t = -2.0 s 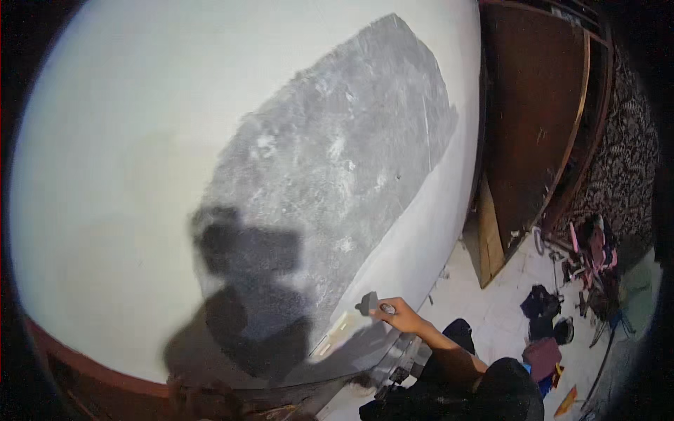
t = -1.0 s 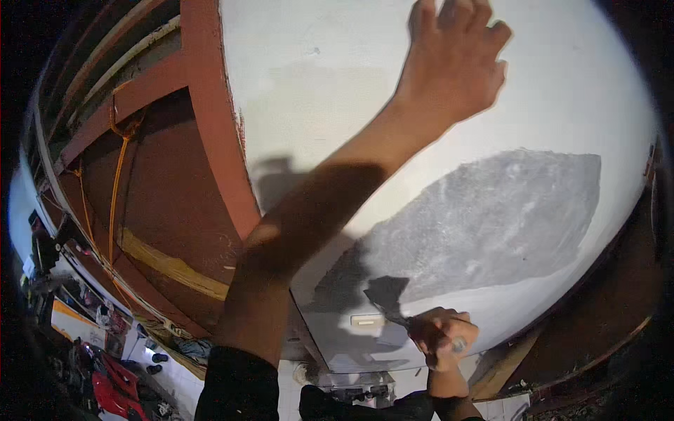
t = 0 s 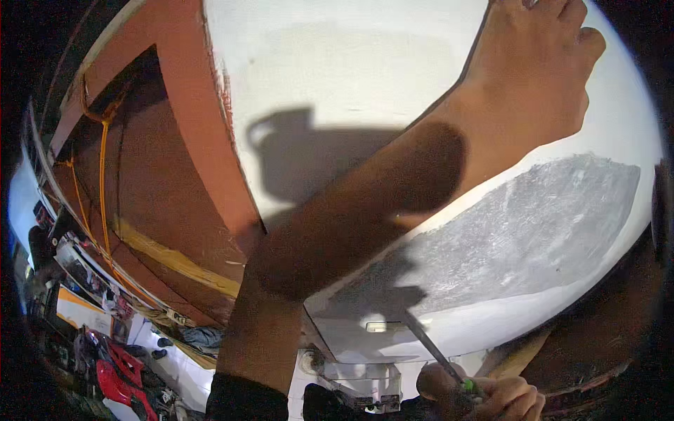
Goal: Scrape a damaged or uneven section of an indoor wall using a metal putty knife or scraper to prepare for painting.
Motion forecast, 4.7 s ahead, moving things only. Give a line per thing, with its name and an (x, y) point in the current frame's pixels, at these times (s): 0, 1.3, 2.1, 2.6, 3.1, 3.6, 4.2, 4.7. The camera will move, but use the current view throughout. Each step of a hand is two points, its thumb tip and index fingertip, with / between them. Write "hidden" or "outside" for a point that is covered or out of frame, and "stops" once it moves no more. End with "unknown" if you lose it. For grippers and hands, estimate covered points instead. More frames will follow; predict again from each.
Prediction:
metal putty knife with green handle: (451, 370) (397, 329) (413, 360) (361, 351) (374, 351) (386, 351) (362, 343) (369, 355)
left hand: (576, 60)/(569, 10) (569, 73)/(569, 25) (577, 84)/(579, 46) (573, 86)/(580, 43) (574, 82)/(580, 41) (526, 68)/(531, 29) (551, 70)/(555, 32) (546, 61)/(550, 21)
right hand: (422, 369)/(444, 370) (400, 360)/(405, 339) (389, 360)/(405, 351) (377, 389)/(385, 383) unknown

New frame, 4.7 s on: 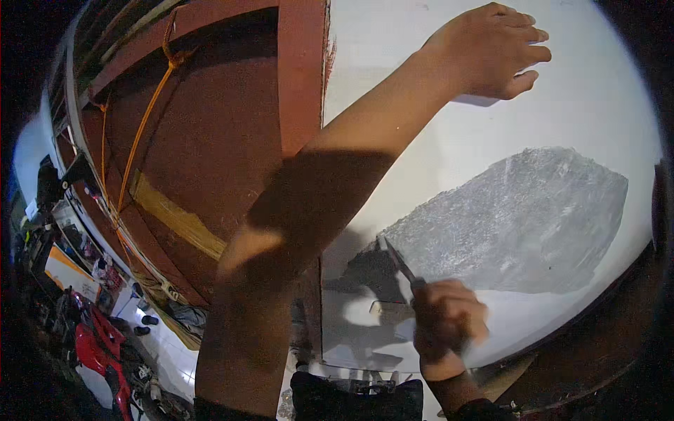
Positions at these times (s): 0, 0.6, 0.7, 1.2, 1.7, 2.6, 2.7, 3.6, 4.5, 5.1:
metal putty knife with green handle: (413, 279) (403, 274) (394, 273) (419, 314) (378, 272) (397, 270) (399, 265) (415, 244) (407, 244) (415, 248)
left hand: (541, 74)/(547, 51) (538, 73)/(543, 56) (533, 72)/(538, 55) (543, 72)/(550, 49) (534, 71)/(540, 47) (537, 75)/(543, 47) (535, 76)/(542, 49) (529, 71)/(533, 49) (527, 74)/(534, 46) (522, 81)/(538, 60)
right hand: (458, 328)/(443, 329) (423, 278)/(426, 304) (410, 267)/(417, 295) (400, 335)/(405, 335) (388, 269)/(390, 282) (413, 271)/(424, 294) (415, 266)/(427, 288) (411, 262)/(421, 249) (402, 264)/(417, 267) (423, 273)/(436, 267)

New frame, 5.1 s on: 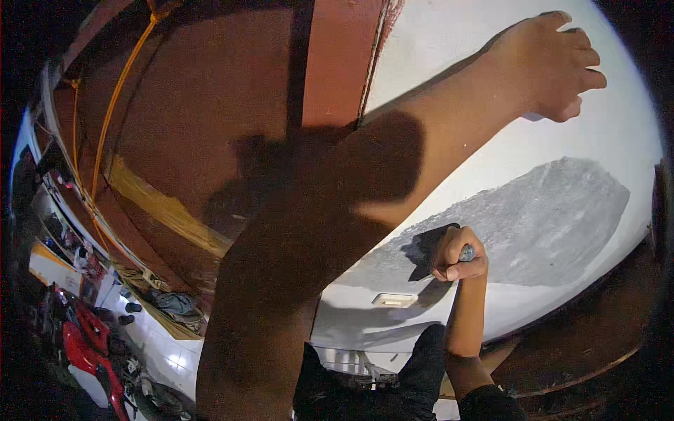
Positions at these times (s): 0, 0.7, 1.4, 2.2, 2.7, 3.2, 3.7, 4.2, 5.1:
metal putty knife with green handle: (440, 247) (435, 258) (454, 263) (434, 277) (470, 312) (451, 304) (461, 311) (428, 282) (443, 317)
left hand: (578, 92)/(594, 76) (580, 83)/(590, 56) (569, 101)/(583, 69) (503, 121)/(530, 92) (301, 266)/(279, 245) (334, 324)/(323, 313) (337, 323)/(331, 321) (327, 323)/(337, 321) (334, 322)/(344, 328)
right hand: (450, 275)/(462, 268) (423, 281)/(435, 275) (451, 294)/(450, 283) (442, 280)/(452, 279) (460, 318)/(462, 315) (507, 344)/(502, 326) (441, 307)/(445, 289) (457, 315)/(466, 318) (434, 327)/(445, 314)

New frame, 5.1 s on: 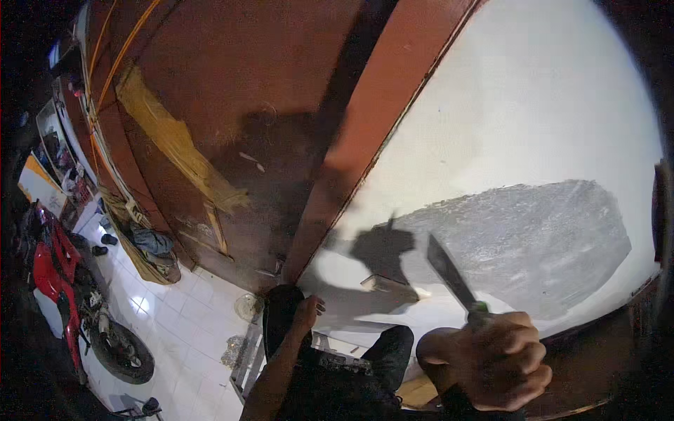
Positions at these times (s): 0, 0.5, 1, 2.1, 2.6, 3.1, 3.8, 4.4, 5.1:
metal putty knife with green handle: (471, 302) (474, 269) (483, 282) (432, 262) (454, 298) (473, 275) (488, 314) (437, 263) (451, 288)
right hand: (462, 310)/(472, 300) (478, 312)/(490, 307) (482, 294)/(489, 302) (461, 270)/(472, 263) (482, 323)/(475, 325) (462, 306)/(467, 305) (536, 371)/(517, 361) (458, 284)/(463, 280) (447, 299)/(447, 289)

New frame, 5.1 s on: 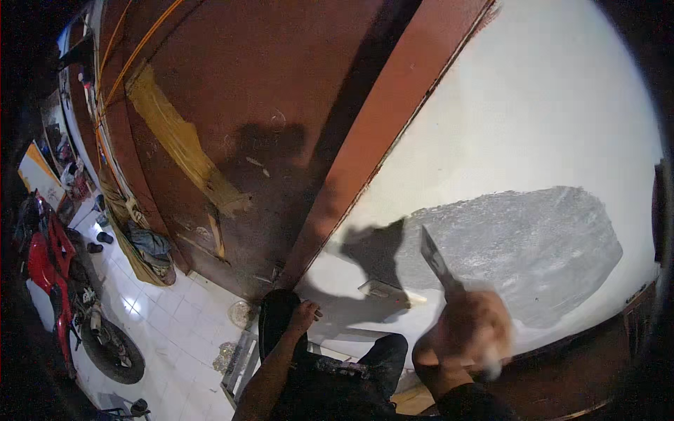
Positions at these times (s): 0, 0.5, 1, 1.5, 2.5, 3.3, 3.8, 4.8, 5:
metal putty knife with green handle: (449, 282) (418, 273) (463, 300) (442, 259) (471, 307) (460, 295) (420, 261) (411, 272) (461, 269)
left hand: (319, 302)/(320, 306) (319, 303)/(320, 305) (323, 303)/(323, 306) (321, 303)/(325, 307) (319, 301)/(324, 306) (318, 304)/(320, 308) (319, 300)/(322, 304) (321, 299)/(323, 305) (333, 297)/(333, 301)
right hand: (445, 291)/(445, 284) (444, 307)/(440, 295) (508, 344)/(503, 329) (453, 272)/(458, 269) (497, 363)/(491, 350) (489, 333)/(482, 317) (439, 273)/(442, 269) (430, 302)/(424, 306) (475, 311)/(474, 305)

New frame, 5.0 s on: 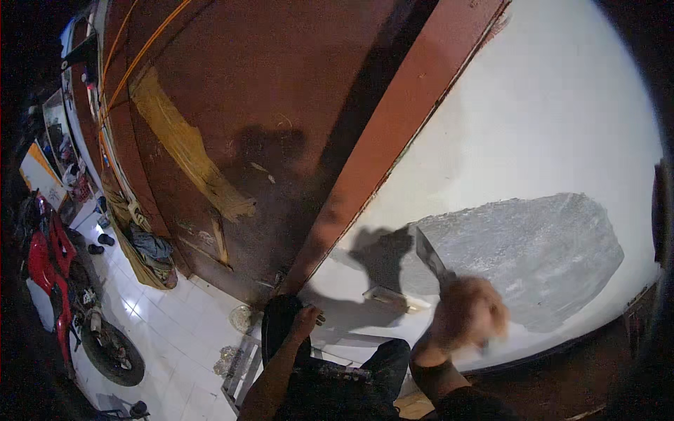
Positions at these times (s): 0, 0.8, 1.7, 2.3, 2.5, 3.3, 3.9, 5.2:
metal putty knife with green handle: (443, 275) (379, 277) (419, 294) (393, 273) (402, 291) (415, 303) (371, 285) (398, 306)
left hand: (323, 308)/(323, 312) (309, 312)/(312, 316) (320, 309)/(321, 313) (303, 317)/(306, 320) (309, 314)/(312, 317) (312, 314)/(312, 316) (306, 316)/(308, 318) (311, 309)/(313, 313)
right hand: (460, 314)/(459, 309) (391, 285)/(397, 277) (447, 332)/(450, 318) (400, 290)/(402, 287) (406, 314)/(401, 304) (440, 337)/(429, 336) (373, 304)/(375, 297) (409, 325)/(404, 327)

